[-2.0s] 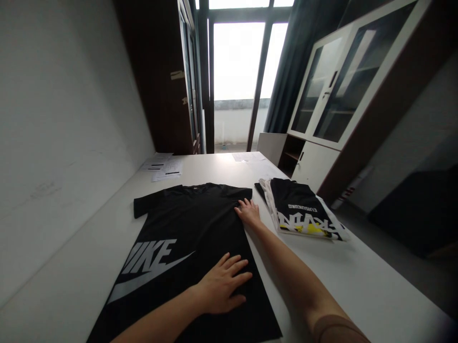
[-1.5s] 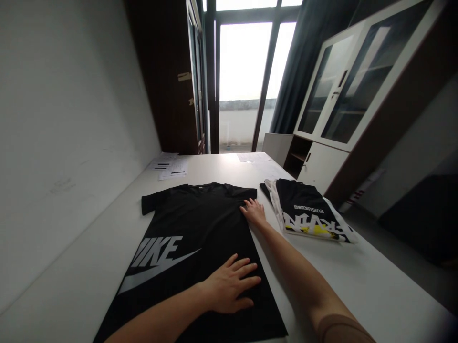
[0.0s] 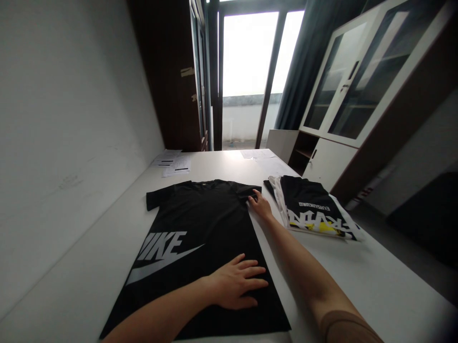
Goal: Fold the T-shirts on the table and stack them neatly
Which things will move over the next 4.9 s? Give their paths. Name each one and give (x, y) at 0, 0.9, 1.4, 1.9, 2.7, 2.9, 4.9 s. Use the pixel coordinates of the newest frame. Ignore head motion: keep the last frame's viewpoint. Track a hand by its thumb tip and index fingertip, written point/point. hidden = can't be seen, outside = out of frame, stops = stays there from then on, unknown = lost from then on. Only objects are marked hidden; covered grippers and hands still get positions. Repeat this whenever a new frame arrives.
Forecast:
left hand: (260, 308)/(271, 286) (260, 308)/(270, 285) (260, 308)/(270, 286) (260, 307)/(271, 285) (260, 308)/(271, 285) (260, 308)/(271, 285) (256, 286)/(264, 288)

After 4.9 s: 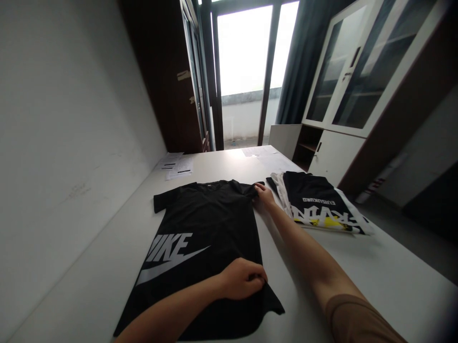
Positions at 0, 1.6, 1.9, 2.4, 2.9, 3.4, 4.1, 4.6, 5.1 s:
black Nike T-shirt: (205, 242) (206, 244) (206, 244) (205, 244) (199, 247) (193, 246) stops
left hand: (260, 283)/(268, 286) (260, 293)/(262, 282) (253, 280)/(268, 283) (249, 267)/(254, 262) (237, 288)/(251, 296) (219, 288)/(228, 291) (210, 292)/(219, 281) (203, 290)/(215, 290) (205, 301)/(211, 304)

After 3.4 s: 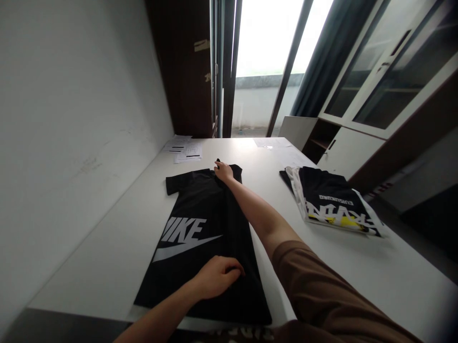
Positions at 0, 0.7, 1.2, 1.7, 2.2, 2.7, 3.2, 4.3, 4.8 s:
left hand: (237, 274)/(246, 278) (227, 277)/(235, 267) (221, 274)/(232, 276) (222, 284)/(227, 287) (222, 247)/(226, 245) (223, 252)/(227, 245) (223, 255)/(224, 255) (166, 227)/(162, 225) (171, 231)/(168, 234)
right hand: (215, 167)/(215, 162) (198, 184)/(199, 174) (227, 180)/(230, 175) (224, 180)/(230, 174) (205, 184)/(210, 179) (201, 181)/(202, 180) (199, 185)/(202, 178) (179, 186)/(184, 184) (177, 184)/(180, 182)

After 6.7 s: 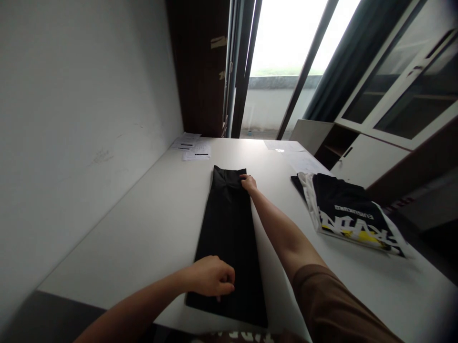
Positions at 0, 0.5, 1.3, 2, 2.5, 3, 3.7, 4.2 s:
left hand: (231, 290)/(232, 293) (240, 269)/(243, 266) (249, 299)/(257, 269) (241, 308)/(255, 272) (242, 306)/(255, 271) (241, 305)/(254, 272) stops
right hand: (243, 183)/(240, 177) (247, 178)/(245, 177) (234, 183)/(236, 180) (236, 178)/(238, 179) (232, 171)/(234, 168) (232, 174)/(235, 174) (232, 174)/(228, 172) (229, 182)/(229, 178)

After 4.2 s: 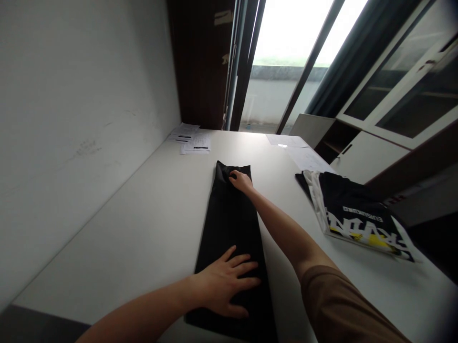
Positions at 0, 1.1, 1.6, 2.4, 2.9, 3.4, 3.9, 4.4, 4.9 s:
black Nike T-shirt: (233, 228) (233, 227) (234, 228) (233, 228) (233, 220) (236, 218) (235, 219) (235, 219) (236, 224)
right hand: (231, 178)/(231, 174) (241, 177)/(241, 168) (228, 182)/(231, 174) (213, 182)/(215, 173) (214, 172)/(215, 165) (230, 170)/(228, 166) (240, 179)/(241, 171) (248, 167)/(248, 163) (244, 200)/(239, 191)

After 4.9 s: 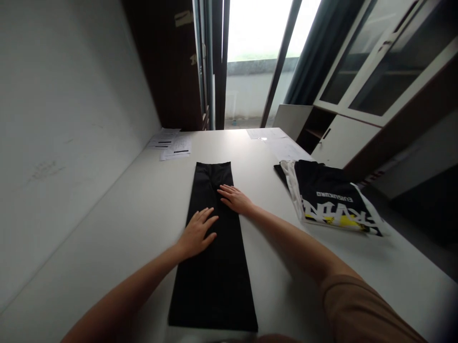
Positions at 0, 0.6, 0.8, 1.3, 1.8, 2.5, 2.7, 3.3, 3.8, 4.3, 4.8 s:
left hand: (214, 234)/(219, 218) (219, 197)/(217, 186) (219, 196)/(217, 185) (208, 196)/(206, 186) (210, 202)/(212, 190) (206, 207)/(206, 196) (205, 205)/(205, 195) (210, 191)/(208, 181) (214, 236)/(219, 217) (224, 261)/(232, 235) (233, 288)/(244, 257)
right hand: (222, 200)/(217, 191) (226, 200)/(222, 190) (221, 198)/(218, 186) (219, 190)/(220, 178) (218, 188)/(219, 179) (216, 200)/(213, 188) (217, 206)/(213, 194) (224, 227)/(217, 212) (225, 213)/(222, 200) (225, 197)/(223, 185) (223, 209)/(220, 196)

